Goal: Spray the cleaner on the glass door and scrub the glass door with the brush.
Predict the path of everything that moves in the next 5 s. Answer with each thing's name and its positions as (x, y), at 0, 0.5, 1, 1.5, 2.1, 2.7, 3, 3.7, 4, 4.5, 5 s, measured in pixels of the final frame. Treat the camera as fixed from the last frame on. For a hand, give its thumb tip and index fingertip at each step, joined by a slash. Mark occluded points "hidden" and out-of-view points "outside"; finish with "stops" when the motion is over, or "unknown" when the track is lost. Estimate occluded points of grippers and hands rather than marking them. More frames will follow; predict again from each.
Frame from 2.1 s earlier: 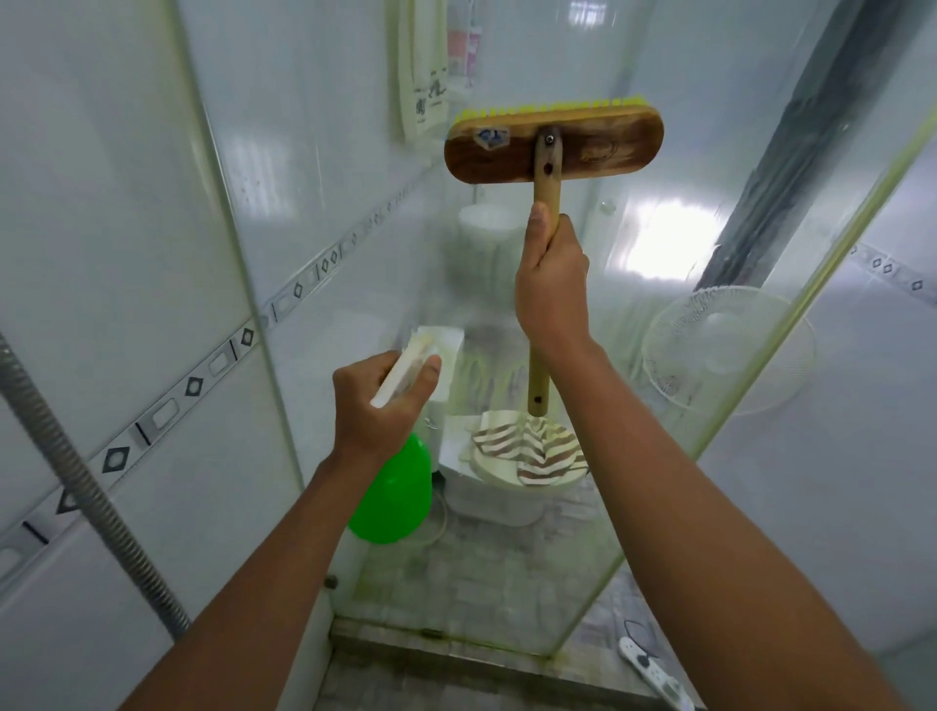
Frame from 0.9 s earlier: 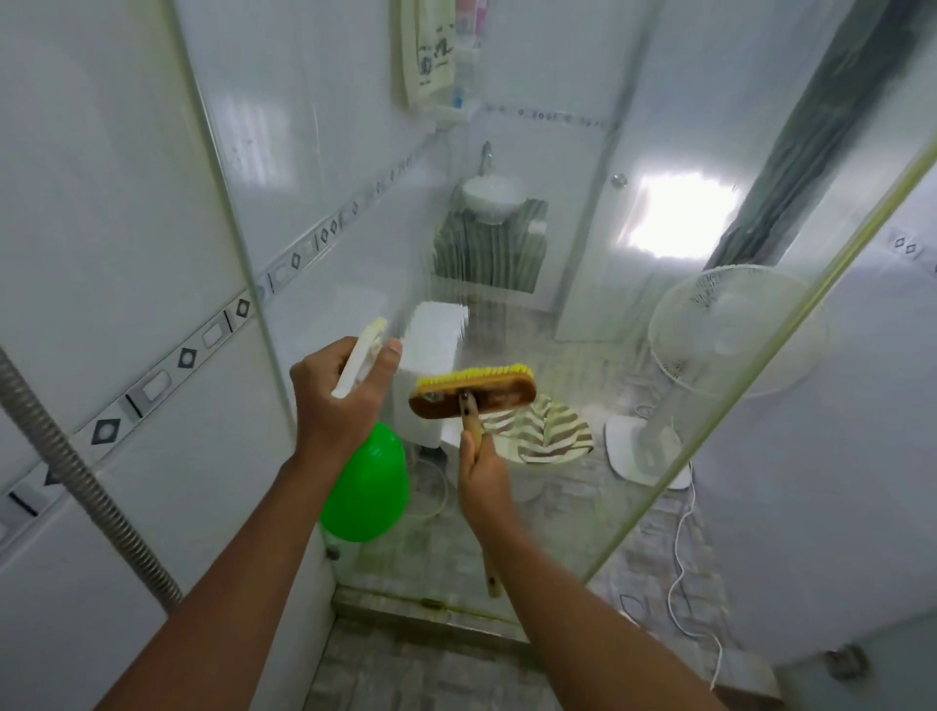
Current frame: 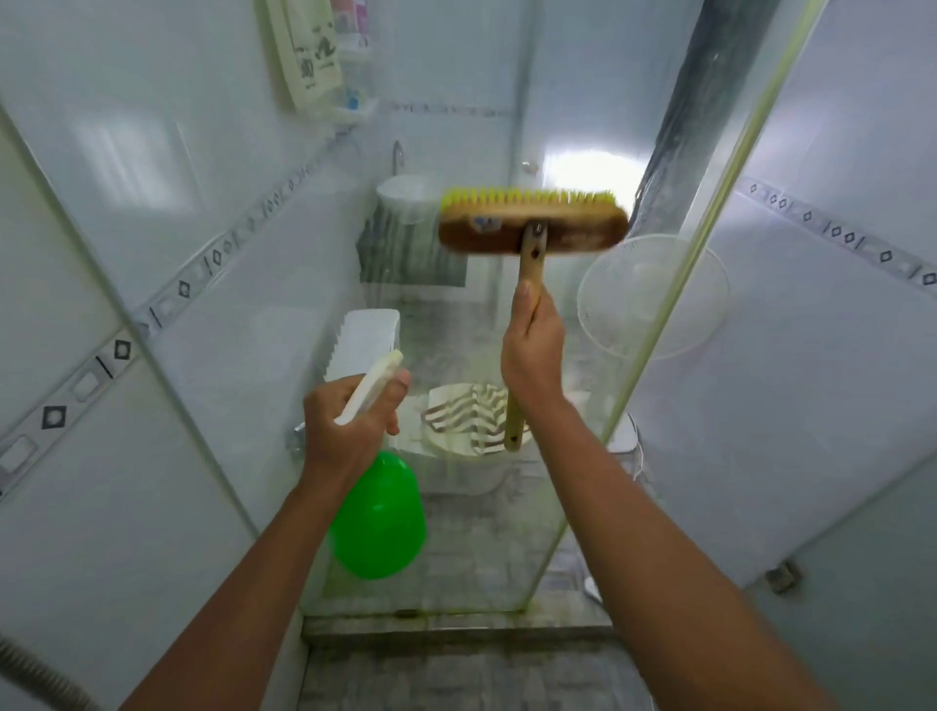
green spray bottle with white nozzle: (376, 501) (372, 511) (383, 499) (428, 492) (373, 471) (307, 428) (291, 436) (285, 431) (317, 398) (347, 243) (212, 136)
wooden brush with yellow bristles: (533, 246) (475, 378) (488, 441) (554, 331) (555, 12) (435, 322) (426, 282) (415, 256) (547, 5) outside outside
left hand: (401, 373)/(398, 420) (401, 385)/(398, 411) (408, 369)/(409, 401) (449, 359)/(449, 396) (394, 305)/(399, 353) (312, 232)/(324, 299) (298, 230)/(315, 292) (300, 220)/(316, 280) (337, 176)/(350, 246) outside/(400, 33) outside
right hand: (525, 290)/(512, 315) (472, 405)/(461, 416) (488, 464)/(475, 476) (548, 360)/(538, 382) (542, 52)/(529, 124) (435, 353)/(423, 378) (419, 308)/(406, 328) (411, 282)/(403, 304) (533, 46)/(508, 120) outside outside

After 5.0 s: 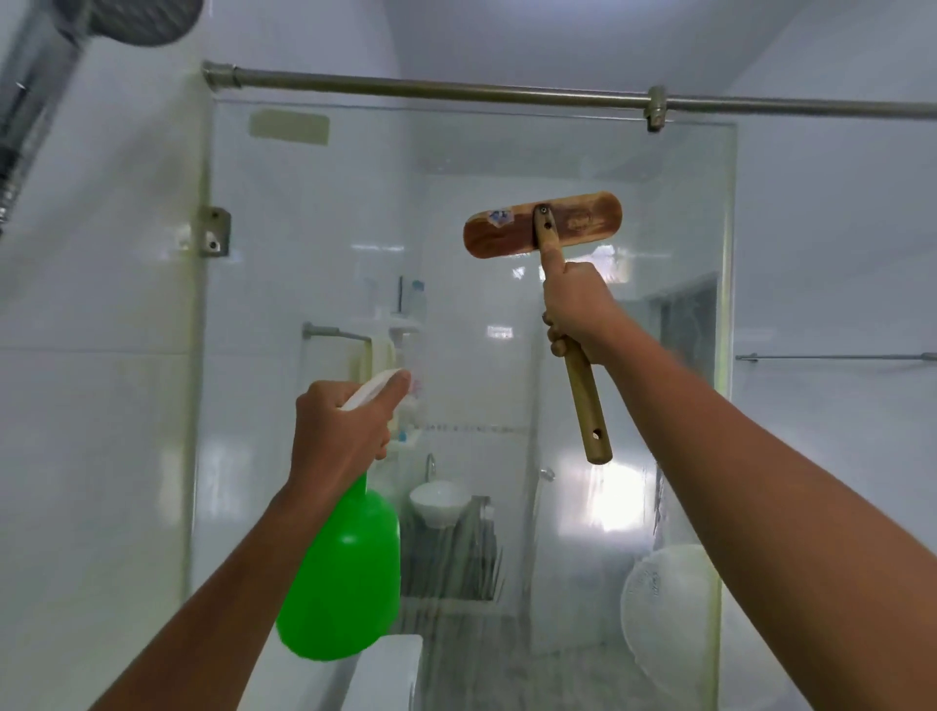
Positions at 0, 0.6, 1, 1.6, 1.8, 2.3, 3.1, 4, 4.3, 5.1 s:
green spray bottle with white nozzle: (343, 557) (267, 613) (239, 645) (207, 689) outside outside outside outside outside outside
wooden brush with yellow bristles: (548, 243) (442, 327) (355, 483) (377, 402) (398, 636) (492, 343) outside (541, 669) (627, 521) outside
left hand: (404, 369)/(392, 415) (325, 402)/(324, 451) (282, 427)/(288, 483) (266, 448)/(269, 498) (284, 481)/(287, 530) (385, 566)/(377, 635) (402, 697)/outside outside outside outside
right hand: (548, 239)/(540, 294) (437, 336)/(445, 362) (350, 506)/(360, 510) (372, 418)/(374, 443) (390, 679)/(394, 681) (487, 354)/(482, 394) outside (545, 708)/outside (631, 550)/(617, 586) outside

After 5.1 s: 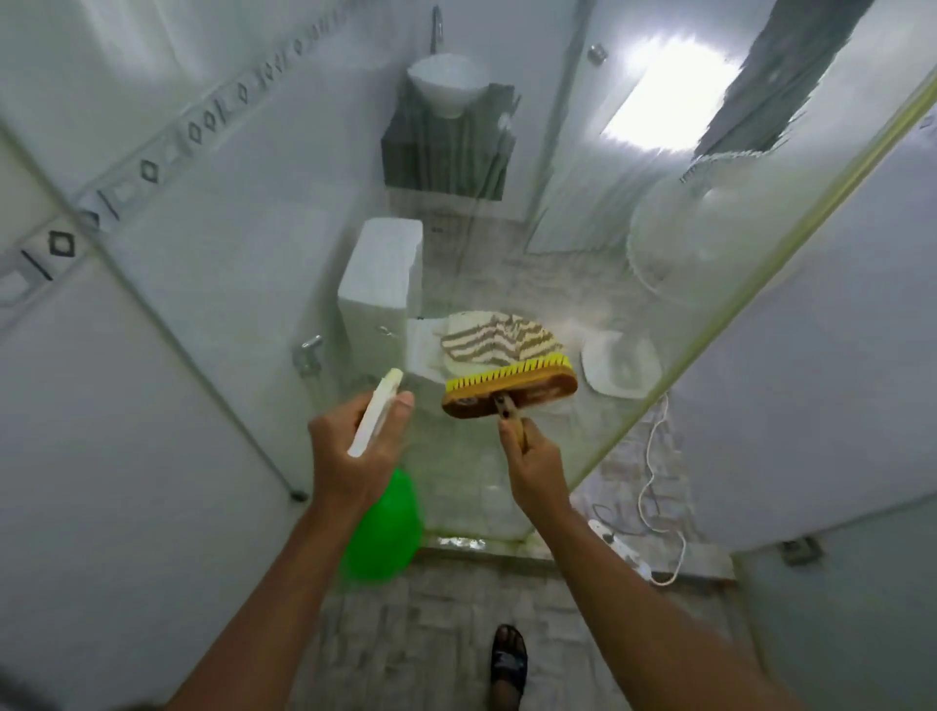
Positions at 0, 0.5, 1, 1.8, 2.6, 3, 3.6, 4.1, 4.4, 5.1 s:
green spray bottle with white nozzle: (384, 516) (322, 548) (273, 590) (221, 628) (332, 584) (363, 572) (422, 551) (451, 533) (435, 531) (334, 552)
wooden brush with yellow bristles: (508, 402) (397, 352) (304, 380) (304, 429) (439, 449) (507, 396) (528, 437) (522, 474) (534, 410) (439, 359)
left hand: (402, 393)/(393, 426) (313, 429)/(327, 451) (256, 469)/(273, 482) (204, 508)/(224, 521) (345, 483)/(346, 490) (385, 478)/(377, 496) (447, 465)/(436, 476) (473, 452)/(467, 463) (457, 450)/(447, 461) (341, 444)/(336, 486)
right hand: (506, 418)/(506, 437) (394, 385)/(409, 389) (304, 412)/(330, 416) (300, 458)/(323, 472) (434, 469)/(436, 481) (499, 420)/(487, 430) (529, 456)/(515, 467) (524, 491)/(512, 506) (536, 429)/(520, 440) (432, 389)/(429, 385)

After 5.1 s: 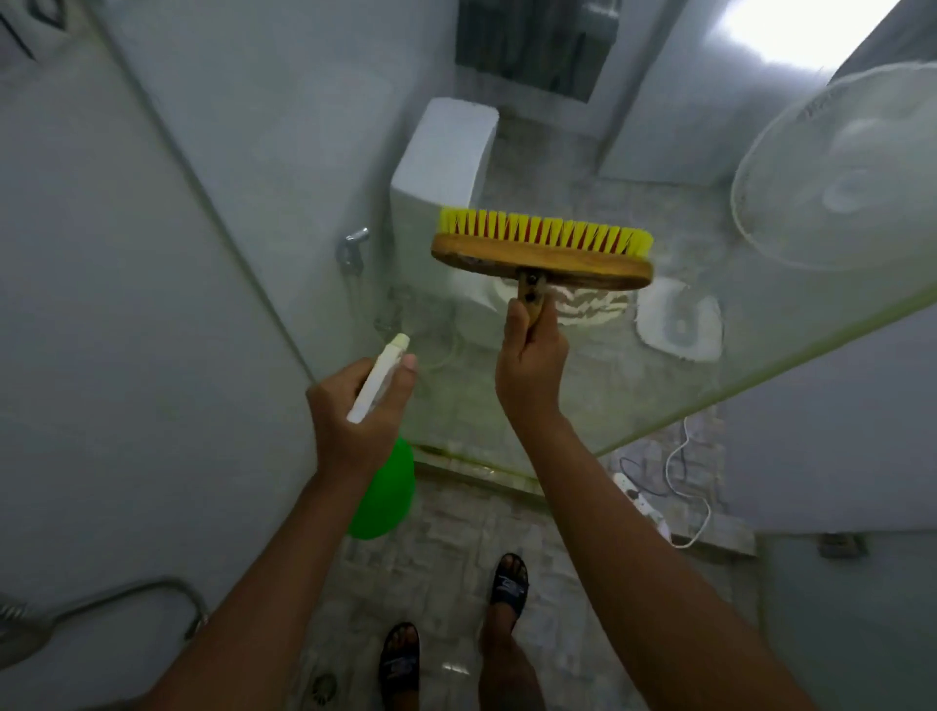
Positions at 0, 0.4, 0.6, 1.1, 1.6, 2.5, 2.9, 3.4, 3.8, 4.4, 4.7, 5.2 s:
green spray bottle with white nozzle: (382, 479) (334, 476) (319, 496) (322, 490) (342, 469) (412, 349) (629, 300) (745, 327) (680, 208) (504, 81) (425, 63) (484, 223)
wooden brush with yellow bristles: (537, 268) (457, 364) (359, 270) (474, 313) hidden hidden (886, 207) hidden outside hidden (720, 21) hidden
left hand: (403, 354)/(389, 402) (342, 370)/(331, 391) (331, 378)/(323, 395) (362, 335)/(347, 362) (439, 165)/(405, 275) outside/(553, 61) outside outside unknown
right hand: (523, 305)/(516, 300) (447, 388)/(456, 399) (350, 309)/(367, 323) (462, 338)/(462, 350) unknown

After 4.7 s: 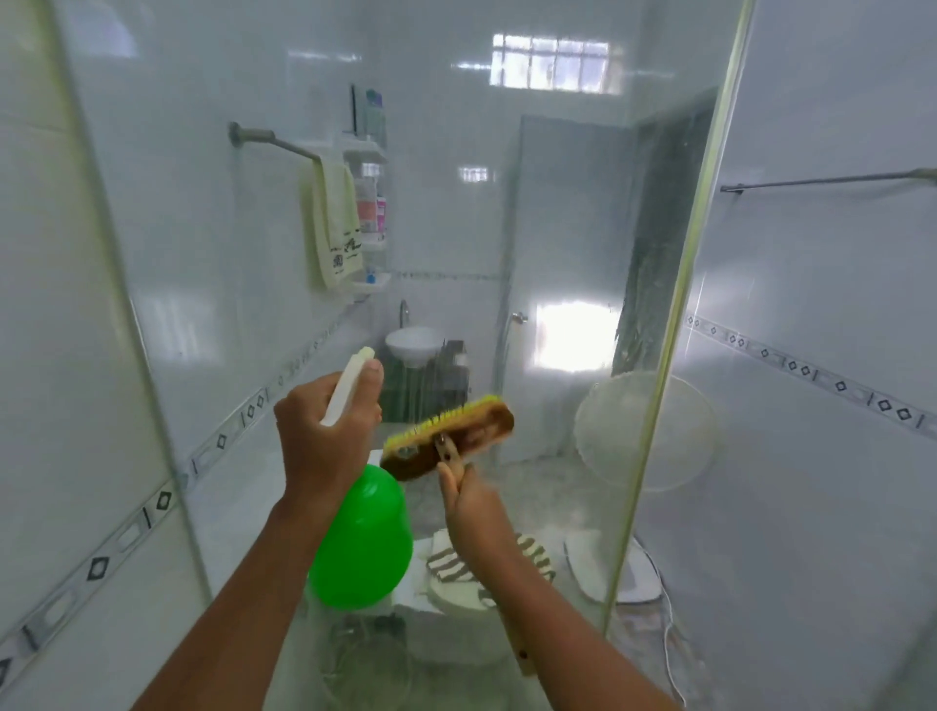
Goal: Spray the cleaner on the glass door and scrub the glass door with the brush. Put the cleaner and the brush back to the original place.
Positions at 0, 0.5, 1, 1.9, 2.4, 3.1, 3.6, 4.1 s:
green spray bottle with white nozzle: (360, 525) (382, 550) (426, 612) outside hidden hidden hidden hidden
wooden brush with yellow bristles: (452, 456) (482, 312) (469, 577) outside hidden hidden hidden hidden
left hand: (368, 358)/(376, 404) (386, 397)/(389, 426) (401, 497)/(404, 520) outside unknown
right hand: (443, 468)/(443, 483) (476, 323)/(469, 342) (465, 596)/(463, 589) outside unknown

